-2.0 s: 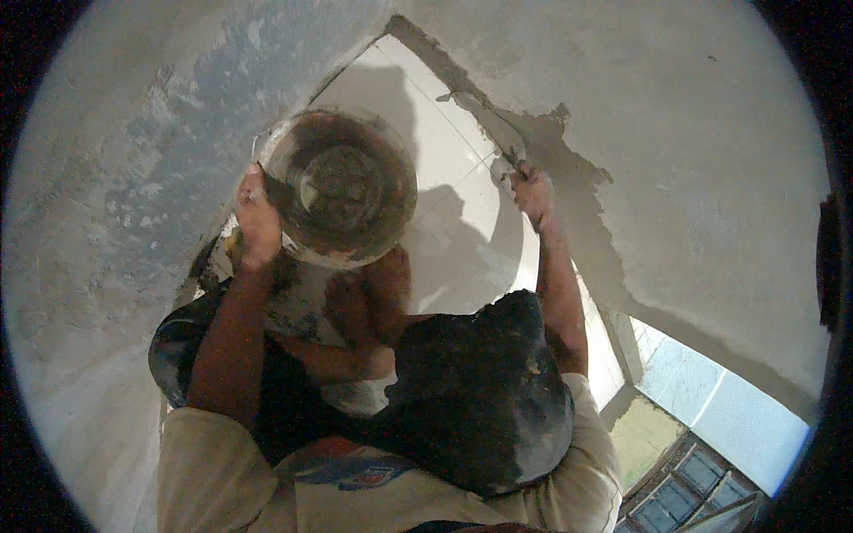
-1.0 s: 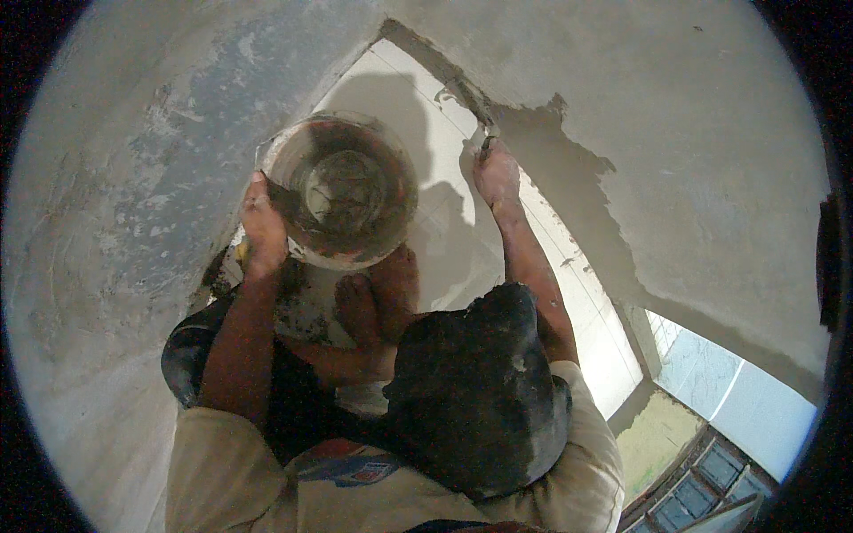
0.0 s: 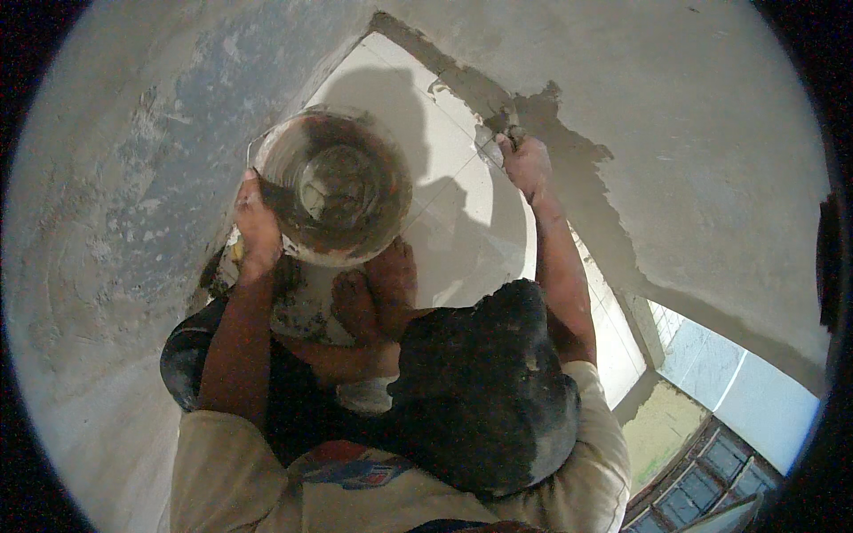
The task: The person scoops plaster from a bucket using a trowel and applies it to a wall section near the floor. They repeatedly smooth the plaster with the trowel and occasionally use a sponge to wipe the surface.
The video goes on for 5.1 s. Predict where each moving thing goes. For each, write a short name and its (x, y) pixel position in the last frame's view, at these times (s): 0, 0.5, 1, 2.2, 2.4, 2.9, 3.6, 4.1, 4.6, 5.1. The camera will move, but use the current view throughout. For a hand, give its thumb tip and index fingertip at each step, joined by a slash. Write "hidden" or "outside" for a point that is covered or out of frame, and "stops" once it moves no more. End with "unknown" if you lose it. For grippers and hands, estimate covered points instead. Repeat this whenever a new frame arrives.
plastering trowel: (501, 117) (488, 113) (496, 129) (486, 127) (498, 120) (549, 138) (510, 147) (527, 135) (454, 102) (507, 119)
right hand: (500, 139)/(508, 143) (488, 146)/(497, 146) (496, 159)/(503, 157) (492, 162)/(500, 154) (496, 150)/(506, 147) (542, 177)/(553, 181) (512, 180)/(522, 175) (524, 171)/(532, 172) (453, 137)/(464, 132) (503, 149)/(511, 154)

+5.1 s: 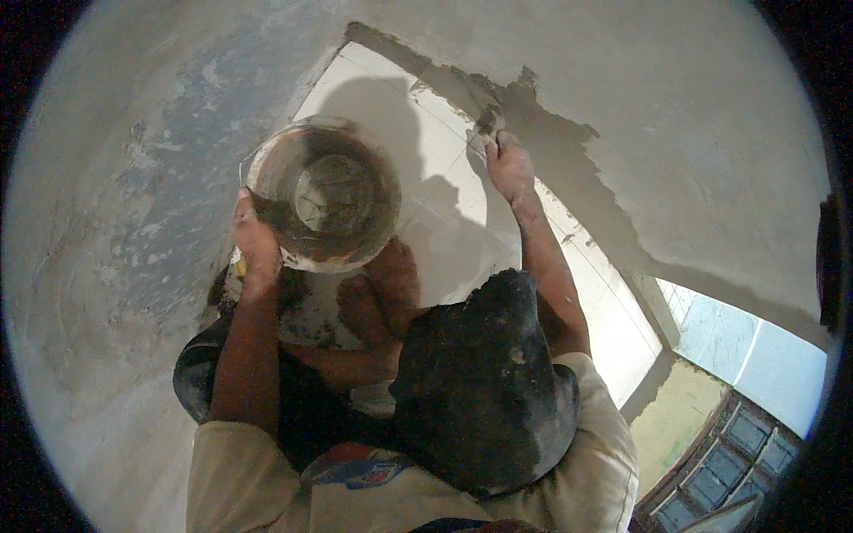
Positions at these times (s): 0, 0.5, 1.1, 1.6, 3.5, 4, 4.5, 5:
round plaster bucket: (324, 195) (321, 194) (324, 192) (365, 195) (330, 200) stops
plastering trowel: (488, 109) (479, 134) (548, 130) (407, 199) (466, 104) (424, 84) (456, 90) (466, 94)
left hand: (244, 191)/(265, 186) (241, 192)/(258, 187) (242, 187)/(263, 183) (294, 158)/(307, 157) (244, 197)/(259, 196) (247, 192)/(263, 190) (244, 192)/(257, 189) (242, 193)/(256, 190)
right hand: (487, 139)/(496, 144) (486, 162)/(496, 158) (542, 171)/(550, 171) (444, 214)/(437, 203) (470, 133)/(478, 138) (432, 119)/(442, 115) (456, 115)/(466, 115) (467, 123)/(478, 121)

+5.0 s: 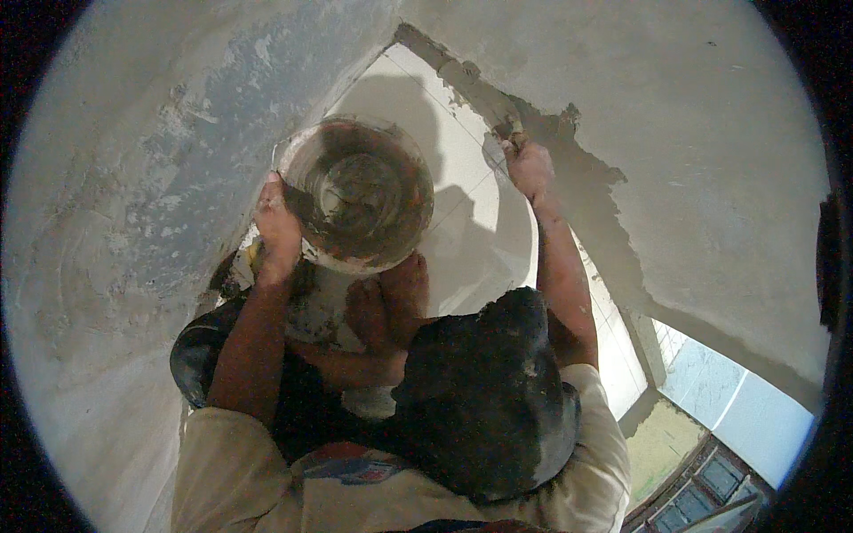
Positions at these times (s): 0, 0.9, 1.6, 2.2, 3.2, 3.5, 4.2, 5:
plastering trowel: (507, 117) (495, 142) (494, 130) (504, 137) (495, 120) (523, 136) (522, 138) (550, 143)
right hand: (503, 146)/(513, 146) (499, 170)/(508, 167) (499, 163)/(505, 162) (502, 165)/(511, 165) (487, 147)/(497, 151) (519, 166)/(525, 170) (517, 166)/(525, 171) (545, 179)/(551, 176)

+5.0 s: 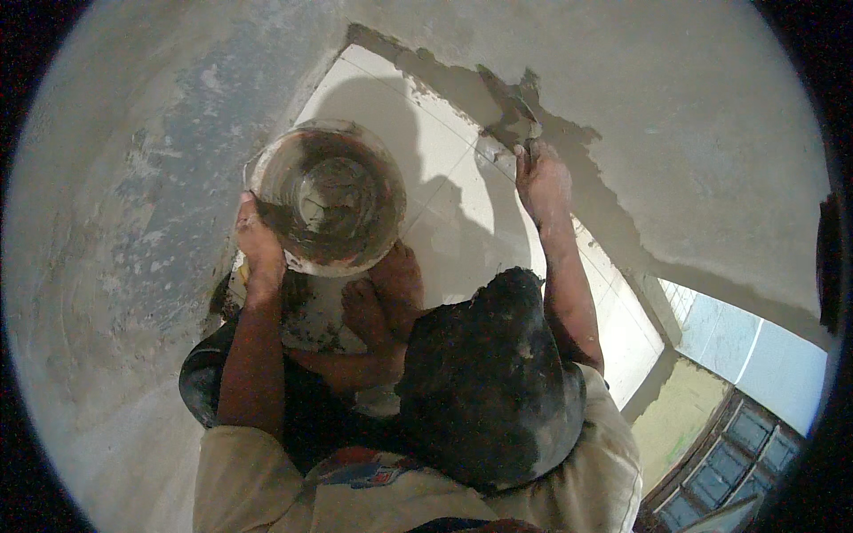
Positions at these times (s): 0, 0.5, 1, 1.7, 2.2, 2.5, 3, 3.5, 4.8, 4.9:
round plaster bucket: (328, 197) (329, 199) (334, 197) (329, 198) (329, 198) (339, 198) (345, 196) (337, 203) (325, 201) (325, 201)
plastering trowel: (517, 115) (487, 99) (467, 99) (494, 114) (360, 191) (351, 209) (347, 217) (408, 94) (452, 86) (448, 87)
left hand: (247, 195)/(267, 190) (246, 197)/(263, 195) (250, 195)/(264, 190) (244, 198)/(261, 193) (241, 197)/(264, 186) (252, 185)/(274, 177) (259, 190)/(276, 186) (246, 203)/(269, 200) (215, 408)/(232, 393) (227, 410)/(244, 396)
right hand: (518, 151)/(525, 148) (488, 129)/(497, 132) (471, 131)/(478, 130) (495, 141)/(503, 143) (422, 199)/(415, 182) (388, 209)/(392, 204) (396, 234)/(394, 215) (424, 132)/(434, 120) (460, 115)/(470, 109) (455, 118)/(466, 110)

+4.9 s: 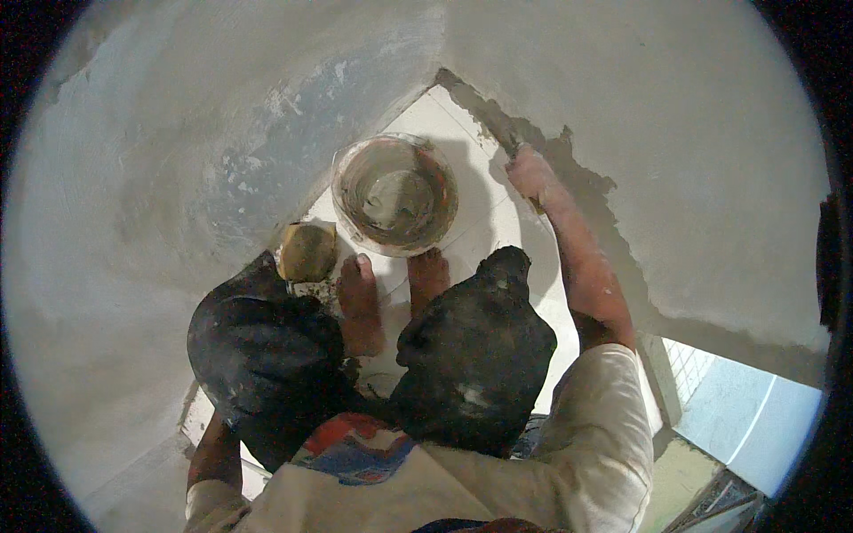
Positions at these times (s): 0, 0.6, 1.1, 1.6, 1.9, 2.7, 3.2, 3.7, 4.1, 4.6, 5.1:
plastering trowel: (505, 135) (480, 125) (482, 125) (468, 123) (468, 113) (492, 119) (485, 122) (485, 114) (490, 131) (511, 122) (506, 118)
left hand: (236, 349)/(256, 346) (258, 394)/(278, 395) (263, 390)/(284, 390) (166, 321)/(181, 309) (253, 218)/(255, 174) (263, 231)/(267, 173) (270, 227)/(273, 171) (263, 228)/(269, 173) (262, 227)/(271, 168) (262, 227)/(267, 169) (269, 216)/(272, 162)
right hand: (506, 160)/(516, 157) (480, 153)/(487, 159) (486, 157)/(497, 152) (477, 156)/(484, 151) (470, 143)/(479, 142) (495, 147)/(506, 148) (476, 147)/(484, 145) (490, 144)/(500, 145) (495, 166)/(503, 161) (513, 151)/(523, 151) (512, 148)/(523, 148)

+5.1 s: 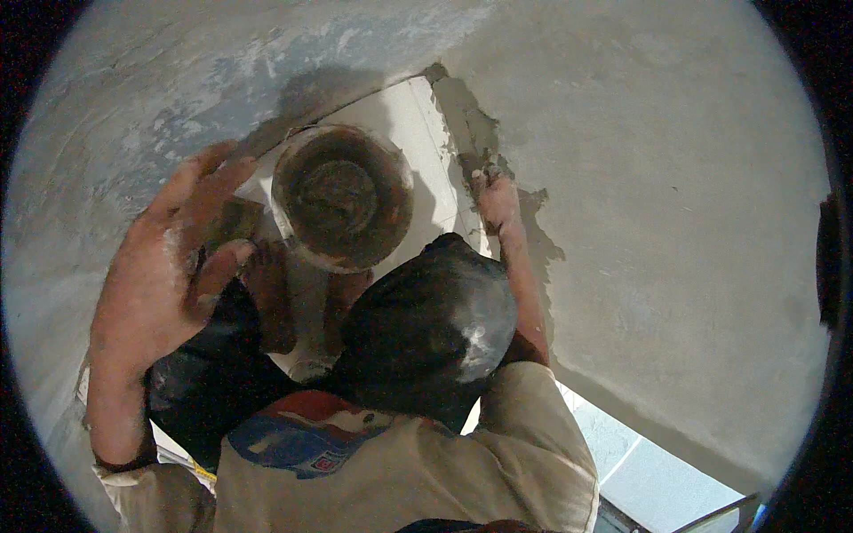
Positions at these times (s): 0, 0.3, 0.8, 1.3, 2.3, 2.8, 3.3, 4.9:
plastering trowel: (485, 144) (509, 151) (498, 146) (487, 188) (456, 160) (482, 168) (499, 164) (501, 210)
left hand: (225, 249)/(241, 164) (215, 248)/(227, 170) (219, 242)/(230, 163) (215, 247)/(229, 165) (234, 244)/(240, 168) (236, 239)/(238, 167) (228, 239)/(237, 168) (230, 268)/(223, 183)
right hand: (479, 177)/(487, 178) (492, 189)/(496, 191) (490, 184)/(489, 187) (476, 215)/(477, 220) (444, 186)/(453, 186) (468, 193)/(474, 196) (489, 197)/(497, 202) (508, 222)/(514, 224)

